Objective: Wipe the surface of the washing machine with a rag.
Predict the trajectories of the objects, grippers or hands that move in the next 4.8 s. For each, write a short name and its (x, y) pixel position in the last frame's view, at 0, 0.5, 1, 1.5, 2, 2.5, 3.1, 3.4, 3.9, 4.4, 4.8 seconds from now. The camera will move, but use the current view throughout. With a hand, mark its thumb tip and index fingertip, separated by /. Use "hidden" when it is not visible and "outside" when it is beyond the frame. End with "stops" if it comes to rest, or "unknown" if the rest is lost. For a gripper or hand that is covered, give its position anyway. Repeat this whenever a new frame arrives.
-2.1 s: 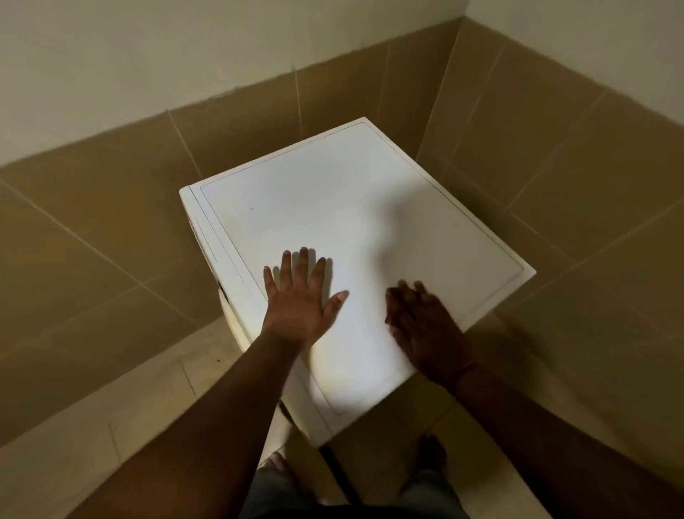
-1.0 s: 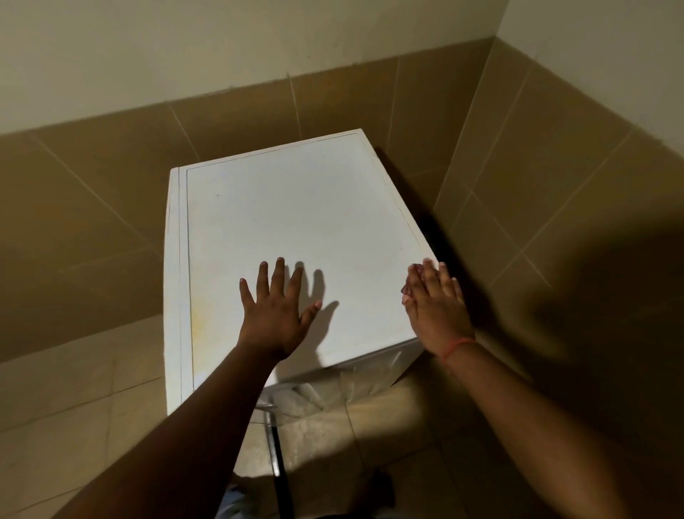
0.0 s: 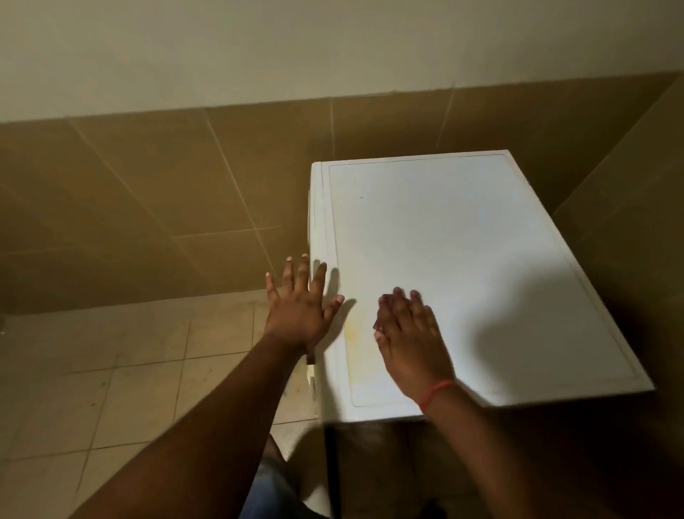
small dark pink rag: (386, 310) (349, 292) (432, 293) (537, 283) (552, 270) (429, 274) (318, 272) (336, 268) (431, 267) (493, 259) (547, 248)
left hand: (338, 293)/(321, 261) (301, 280)/(285, 251) (379, 296)/(355, 262) (457, 294)/(426, 260) (453, 287)/(424, 253) (370, 269)/(346, 240) (304, 272)/(283, 249) (312, 270)/(291, 246) (366, 260)/(343, 233) (430, 265)/(406, 233) (437, 266)/(411, 235)
right hand: (383, 332)/(387, 301) (346, 311)/(349, 285) (434, 316)/(429, 290) (539, 300)/(532, 278) (558, 279)/(559, 263) (432, 292)/(430, 268) (321, 294)/(317, 271) (342, 289)/(336, 263) (440, 287)/(432, 265) (502, 277)/(495, 258) (550, 251)/(546, 246)

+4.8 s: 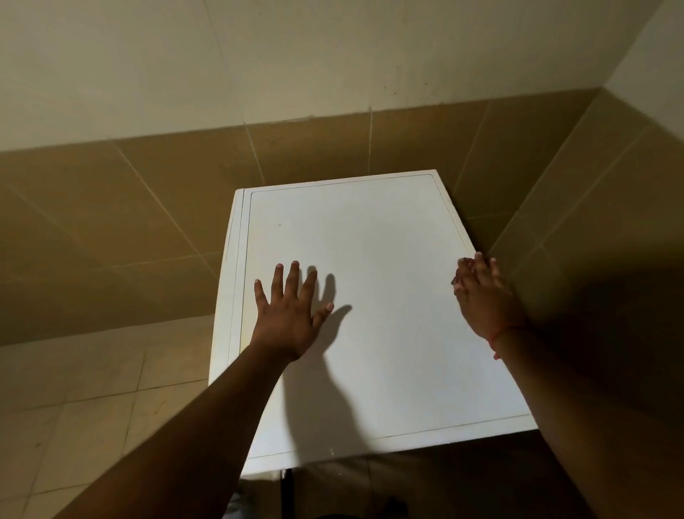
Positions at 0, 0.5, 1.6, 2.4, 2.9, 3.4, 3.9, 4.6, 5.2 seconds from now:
small dark pink rag: (461, 273) (398, 271) (238, 264) (361, 254) (447, 253) (401, 255) (299, 268) (227, 275) (253, 260)
left hand: (328, 302)/(311, 267) (282, 305)/(265, 271) (205, 292)/(194, 266) (256, 294)/(244, 265) (297, 303)/(282, 274) (280, 296)/(265, 266) (234, 293)/(220, 263) (202, 306)/(188, 281) (182, 277)/(189, 247)
right hand: (460, 278)/(464, 270) (397, 285)/(403, 266) (236, 284)/(238, 260) (359, 265)/(364, 249) (443, 262)/(448, 251) (397, 268)/(403, 252) (300, 283)/(304, 261) (232, 295)/(224, 272) (243, 275)/(260, 254)

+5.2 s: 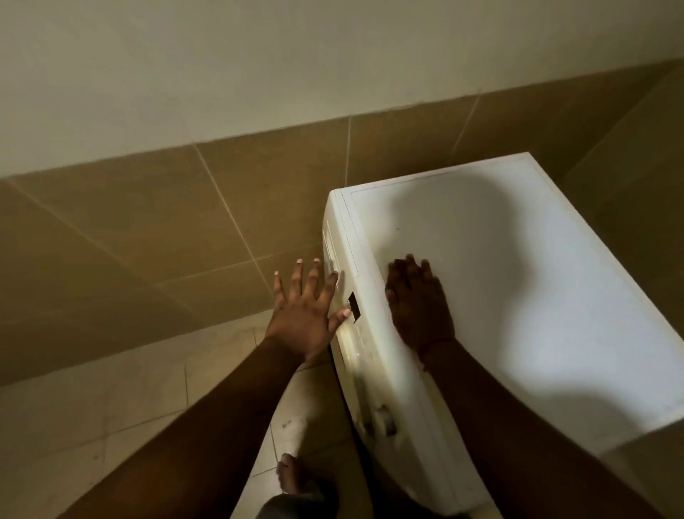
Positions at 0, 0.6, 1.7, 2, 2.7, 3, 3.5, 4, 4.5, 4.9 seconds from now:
small dark pink rag: (395, 274) (410, 292) (364, 228) (348, 217) (375, 186) (385, 207) (413, 238) (448, 280) (457, 286) (465, 265)
left hand: (346, 306)/(332, 268) (335, 322)/(326, 278) (353, 214)/(352, 185) (335, 216)/(332, 185) (339, 193)/(342, 176) (368, 207)/(377, 190) (397, 220)/(404, 195) (420, 246)/(422, 211) (424, 244)/(424, 209) (415, 231)/(419, 198)
right hand: (392, 292)/(397, 266) (402, 310)/(414, 284) (352, 246)/(364, 225) (341, 239)/(345, 217) (362, 200)/(377, 187) (371, 223)/(386, 206) (402, 259)/(413, 239) (434, 301)/(443, 278) (445, 306)/(456, 284) (453, 283)/(464, 265)

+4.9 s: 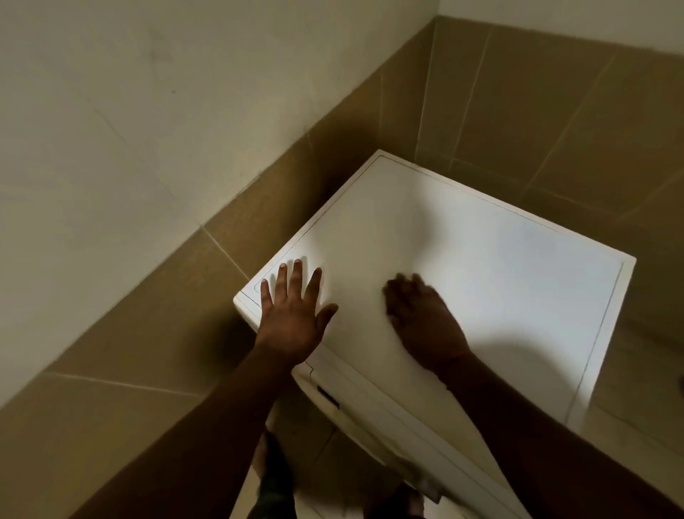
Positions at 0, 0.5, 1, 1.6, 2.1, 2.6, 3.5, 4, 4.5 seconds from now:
small dark pink rag: (394, 289) (376, 251) (421, 219) (460, 193) (396, 163) (363, 159) (430, 213) (394, 230) (319, 210)
left hand: (333, 300)/(316, 264) (318, 270)/(314, 240) (352, 242)/(350, 216) (365, 232)/(362, 207) (343, 225)/(337, 201) (325, 227)/(322, 206) (339, 256)/(331, 229) (306, 267)/(296, 243) (290, 279)/(286, 256)
right hand: (396, 313)/(393, 288) (374, 276)/(376, 252) (420, 240)/(426, 221) (450, 199)/(469, 188) (390, 166)/(405, 157) (355, 164)/(368, 158) (425, 229)/(433, 214) (391, 246)/(399, 228) (315, 226)/(319, 207)

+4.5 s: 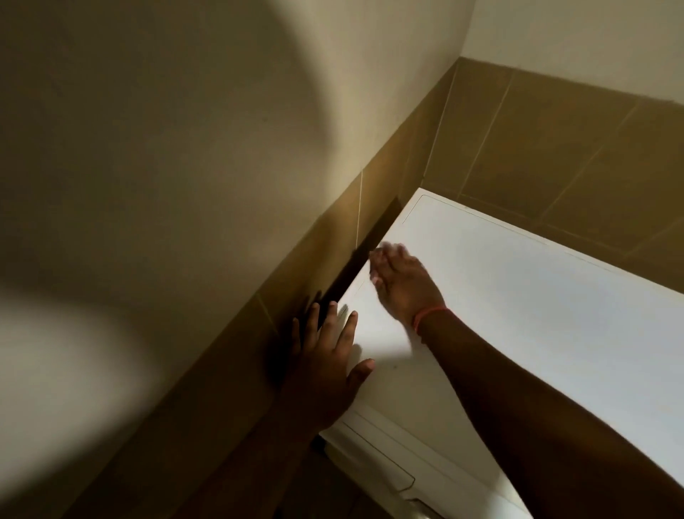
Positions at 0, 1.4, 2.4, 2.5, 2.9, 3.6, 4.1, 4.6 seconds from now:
small dark pink rag: (378, 259) (425, 307) (539, 375) (517, 397) (479, 382) (506, 471) outside outside
left hand: (374, 355)/(351, 319) (410, 359)/(386, 307) (501, 428)/(449, 361) (481, 434)/(429, 365) (430, 433)/(398, 367) (455, 452)/(432, 375) (537, 471)/(488, 397) (577, 478)/(528, 400)
right hand: (377, 279)/(375, 255) (432, 334)/(424, 303) (545, 405)/(536, 366) (533, 438)/(514, 396) (475, 412)/(480, 376) outside/(500, 461) outside outside

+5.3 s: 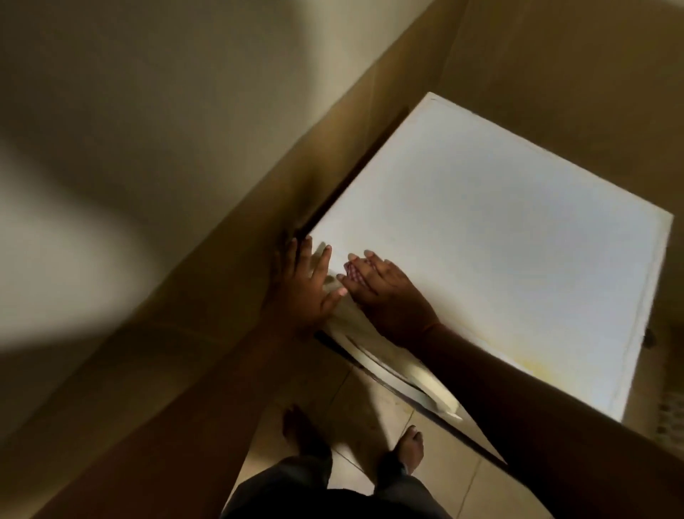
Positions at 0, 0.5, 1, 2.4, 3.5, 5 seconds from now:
small dark pink rag: (353, 272) (307, 285) hidden (304, 276) (403, 337) (410, 326)
left hand: (342, 287)/(325, 251) (284, 316)/(271, 275) (289, 330)/(268, 288) (282, 352)/(261, 310) (383, 347)/(350, 303) (398, 296)/(404, 261)
right hand: (360, 296)/(348, 275) (317, 299)/(306, 284) (305, 291)/(290, 270) (326, 302)/(302, 282) (425, 360)/(401, 342) (419, 354)/(408, 323)

